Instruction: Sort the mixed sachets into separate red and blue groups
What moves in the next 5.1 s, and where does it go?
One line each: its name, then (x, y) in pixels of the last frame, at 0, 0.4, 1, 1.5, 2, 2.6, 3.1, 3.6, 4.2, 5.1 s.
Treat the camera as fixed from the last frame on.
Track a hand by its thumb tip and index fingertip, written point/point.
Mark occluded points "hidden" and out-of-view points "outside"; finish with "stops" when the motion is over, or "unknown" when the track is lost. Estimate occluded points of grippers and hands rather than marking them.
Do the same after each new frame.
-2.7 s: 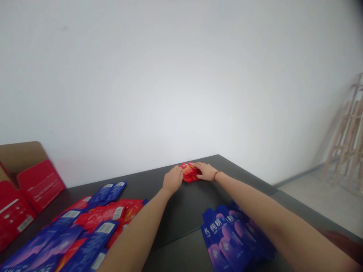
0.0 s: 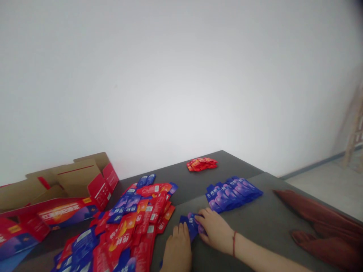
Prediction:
blue sachet: (190, 226) (199, 213) (233, 181) (212, 203) (218, 247) (221, 245) (232, 261) (223, 260) (229, 257) (235, 187)
blue sachet: (186, 229) (194, 202) (222, 193) (203, 213) (180, 231) stops
left hand: (183, 244)/(186, 226) (187, 207)/(193, 201) (221, 187)/(229, 184) (204, 218)/(211, 215) (204, 266)/(209, 234) (216, 265)/(218, 241) (223, 243)/(221, 246) (208, 244)/(216, 228) outside/(218, 246) (205, 238)/(213, 236)
right hand: (201, 231)/(196, 221) (206, 218)/(202, 219) (238, 185)/(232, 178) (220, 209)/(210, 201) (230, 269)/(212, 238) (235, 252)/(218, 238) (222, 238)/(228, 247) (235, 271)/(219, 237) (239, 269)/(233, 252) (241, 188)/(231, 184)

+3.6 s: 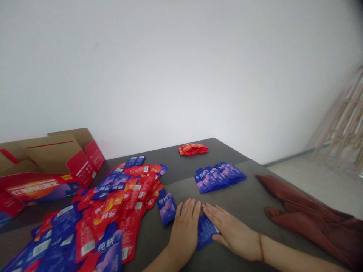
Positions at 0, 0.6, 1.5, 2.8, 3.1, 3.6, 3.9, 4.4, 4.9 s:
blue sachet: (204, 230) (210, 228) (222, 171) hidden hidden hidden hidden hidden hidden
blue sachet: (167, 208) (167, 208) (167, 208) (168, 213) (172, 210) (181, 213) (182, 220) (182, 227) (178, 227)
left hand: (193, 218)/(201, 205) (206, 242)/(201, 220) (190, 214)/(198, 212) (163, 212)/(172, 199) (162, 221)/(173, 203) (174, 215)/(173, 220) (176, 215)/(174, 222) (196, 245)/(187, 210) (196, 258)/(187, 216)
right hand: (214, 239)/(202, 213) (218, 237)/(214, 224) (228, 172)/(219, 168) (168, 236)/(164, 212) (183, 223)/(168, 215) (187, 215)/(182, 211) (187, 209)/(192, 214) (190, 238)/(180, 210) (193, 244)/(185, 212)

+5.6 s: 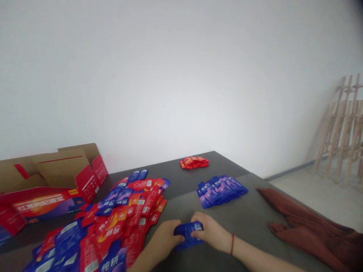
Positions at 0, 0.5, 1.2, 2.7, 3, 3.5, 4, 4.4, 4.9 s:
blue sachet: (188, 233) (191, 226) (216, 189) hidden hidden hidden hidden hidden hidden
red sachet: hidden hidden hidden (156, 207) (174, 222) (192, 242) (187, 224) (190, 232) (188, 231)
left hand: (182, 239)/(183, 235) (186, 227)/(189, 227) (186, 226)/(188, 233) (184, 232)/(187, 240) (184, 235)/(190, 246) (185, 248)/(183, 213) (177, 237)/(185, 224) (198, 265)/(188, 223) (186, 255)/(190, 236)
right hand: (191, 235)/(191, 228) (198, 229)/(189, 221) (221, 195)/(213, 188) (160, 208)/(153, 211) (178, 222)/(180, 225) (187, 219)/(188, 220) (197, 225)/(190, 223) (202, 252)/(191, 223) (203, 251)/(194, 222)

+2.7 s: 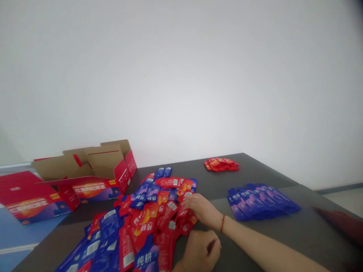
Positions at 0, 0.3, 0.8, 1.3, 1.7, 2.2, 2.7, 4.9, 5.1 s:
red sachet: (184, 208) (207, 230) (227, 256) (219, 234) (222, 244) (220, 241) (221, 233) hidden hidden
left hand: (216, 242)/(220, 252) (223, 251)/(229, 265) (218, 261)/(213, 220) (208, 246)/(216, 233) outside/(220, 233) (218, 268)/(223, 248) (210, 237)/(216, 232) (224, 244)/(228, 243) (229, 253)/(232, 250)
right hand: (188, 210)/(182, 212) (210, 231)/(214, 235) (219, 228)/(220, 230) (231, 237)/(222, 233) (239, 271)/(222, 234) (240, 271)/(227, 232) (233, 244)/(218, 230) (202, 196)/(189, 193) (187, 209)/(178, 207)

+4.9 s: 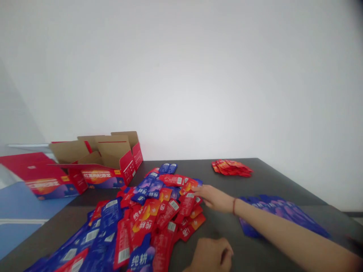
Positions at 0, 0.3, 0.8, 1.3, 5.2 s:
red sachet: (187, 206) (182, 209) (184, 216) (230, 264) (251, 186)
left hand: (227, 257)/(232, 257) (232, 270)/(236, 268) outside (214, 270)/(221, 230) (224, 183)/(224, 177)
right hand: (207, 200)/(193, 194) (188, 211)/(180, 207) (183, 219)/(177, 217) unknown

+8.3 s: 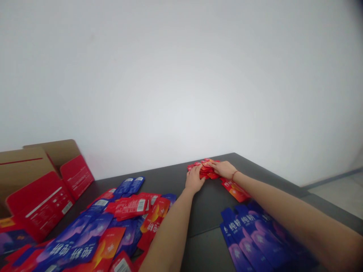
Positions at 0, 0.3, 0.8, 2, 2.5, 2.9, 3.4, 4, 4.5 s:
stack of red sachets: (205, 168) (205, 169) (206, 168) (208, 168) (207, 169) (208, 169) (210, 169) (212, 169) (214, 172)
left hand: (204, 178)/(203, 166) (203, 178)/(202, 167) (203, 177)/(200, 166) (203, 177)/(201, 166) (203, 177)/(202, 166) (202, 177)/(202, 166) (202, 177)/(199, 165) (197, 173)/(192, 164) (182, 174)/(181, 161)
right hand: (213, 170)/(207, 165) (216, 172)/(209, 167) (217, 169)/(213, 164) (222, 169)/(214, 164) (224, 172)/(217, 169) (224, 165)/(219, 164) (226, 166)/(221, 166) (226, 163)/(222, 161) outside/(146, 271)

